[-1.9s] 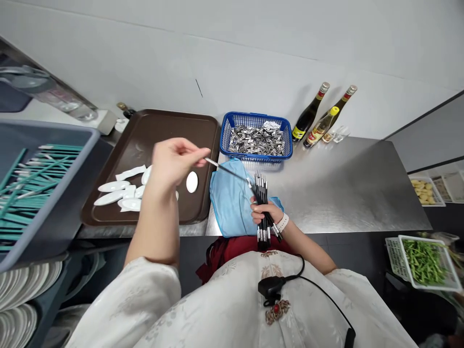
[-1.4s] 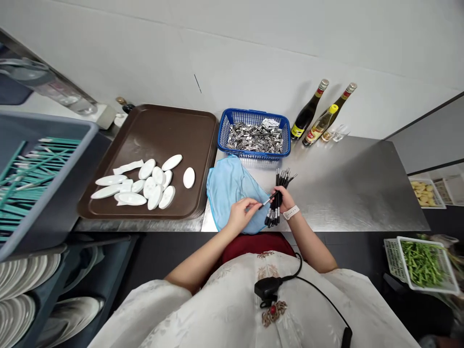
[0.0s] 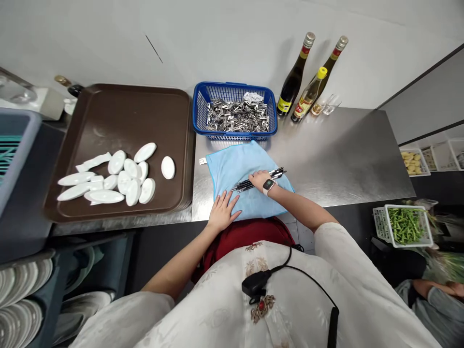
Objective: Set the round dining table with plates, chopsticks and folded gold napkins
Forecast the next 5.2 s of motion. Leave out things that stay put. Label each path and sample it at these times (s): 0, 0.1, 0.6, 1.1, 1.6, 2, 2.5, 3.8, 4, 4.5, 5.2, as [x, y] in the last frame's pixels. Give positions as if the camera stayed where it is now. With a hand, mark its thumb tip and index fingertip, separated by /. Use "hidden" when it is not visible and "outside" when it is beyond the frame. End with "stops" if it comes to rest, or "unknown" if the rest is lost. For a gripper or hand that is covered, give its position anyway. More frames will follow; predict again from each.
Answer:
light blue cloth: [243, 180] [243, 180] [243, 180] [243, 180] [245, 173] [241, 166] [241, 164] [243, 167] [242, 164] [241, 160] [243, 165]
left hand: [240, 210]/[238, 196] [236, 213]/[234, 200] [225, 217]/[240, 214] [222, 217]/[234, 219] [222, 188]/[222, 193] [214, 163]/[203, 154] [248, 172]/[245, 161] [248, 181]/[250, 168] [247, 174]/[248, 161] [247, 172]/[248, 158] [250, 183]/[251, 169]
right hand: [253, 178]/[252, 179] [252, 179]/[251, 179] [253, 190]/[248, 178] [255, 191]/[249, 190] [274, 210]/[269, 199] [273, 156]/[278, 144] [249, 173]/[249, 158] [252, 176]/[251, 160] [251, 171]/[250, 155] [250, 167]/[252, 151] [253, 179]/[253, 162]

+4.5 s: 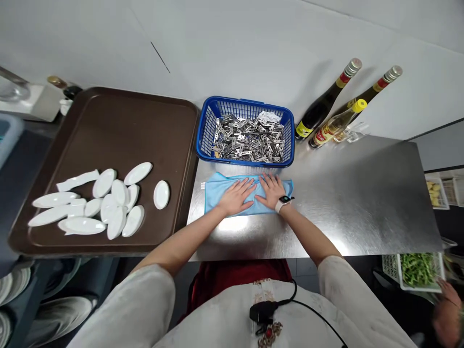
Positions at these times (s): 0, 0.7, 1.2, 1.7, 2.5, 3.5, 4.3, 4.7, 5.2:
light blue cloth: [248, 194] [250, 203] [251, 201] [248, 214] [249, 219] [249, 226] stops
left hand: [253, 209]/[256, 191] [255, 222]/[259, 204] [256, 217]/[257, 200] [244, 266]/[252, 249] [263, 254]/[260, 242] [253, 240]/[266, 218] [260, 221]/[263, 207] [262, 220]/[264, 214] [258, 217]/[258, 208]
right hand: [257, 203]/[261, 183] [258, 219]/[261, 196] [258, 215]/[262, 193] [269, 252]/[265, 239] [287, 240]/[289, 234] [271, 223]/[280, 210] [267, 236]/[264, 236] [277, 225]/[275, 226] [272, 210]/[269, 212]

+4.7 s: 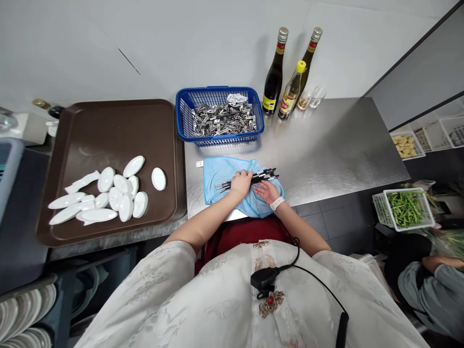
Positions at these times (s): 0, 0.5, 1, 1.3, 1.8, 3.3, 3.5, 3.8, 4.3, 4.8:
bundle of black chopsticks: [249, 180] [247, 174] [248, 177] [256, 173] [257, 171] outside outside outside hidden hidden
left hand: [248, 179]/[250, 176] [245, 179]/[244, 174] [245, 180]/[247, 173] [251, 181]/[252, 172] [247, 195]/[244, 179] outside unknown
right hand: [261, 180]/[261, 182] [254, 169]/[252, 172] [255, 163]/[255, 166] [255, 159]/[254, 162] [242, 167]/[248, 168] unknown

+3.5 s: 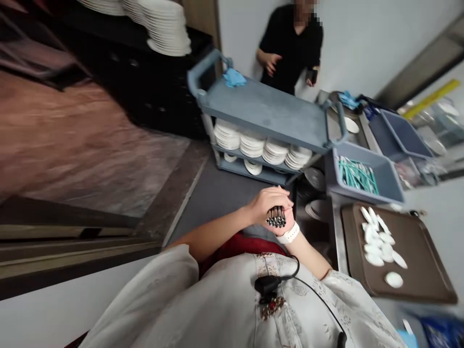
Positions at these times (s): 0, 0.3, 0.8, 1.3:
bundle of black chopsticks: [276, 215] [182, 130] [2, 27] outside
left hand: [291, 211]/[283, 214] [181, 111]/[178, 118] outside/[4, 11] outside
right hand: [277, 188]/[272, 195] [205, 139]/[206, 145] [11, 46]/[34, 64] outside

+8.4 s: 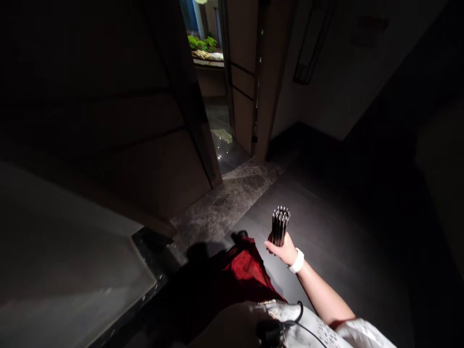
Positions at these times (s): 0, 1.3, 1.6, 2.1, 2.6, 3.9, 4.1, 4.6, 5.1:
bundle of black chopsticks: [278, 230] [210, 93] [206, 77] [204, 62] [225, 71] [246, 63] [240, 60] [221, 59] [220, 61]
right hand: [262, 246]/[272, 251] [205, 78]/[208, 84] [198, 63]/[200, 68] [195, 48]/[197, 52] [216, 61]/[218, 65] [244, 54]/[245, 57] [241, 51]/[241, 54] [240, 55]/[240, 58] [238, 54]/[239, 57]

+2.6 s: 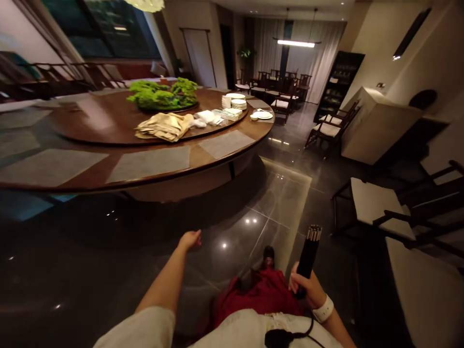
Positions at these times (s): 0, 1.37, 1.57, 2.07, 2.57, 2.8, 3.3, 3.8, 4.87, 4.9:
bundle of black chopsticks: [307, 261] [275, 120] [262, 115] [220, 118] [218, 120] [219, 120] [226, 114] stops
round wooden lazy Susan: [149, 111] [149, 111] [149, 111] [149, 111] [149, 111] [149, 111] [219, 86] [218, 87] [224, 89] [224, 88]
right hand: [289, 276]/[293, 281] [277, 109]/[278, 113] [268, 102]/[268, 107] [261, 106]/[262, 111] [257, 105]/[258, 110] [250, 105]/[251, 108] [243, 113]/[239, 114] [242, 111]/[240, 112] stops

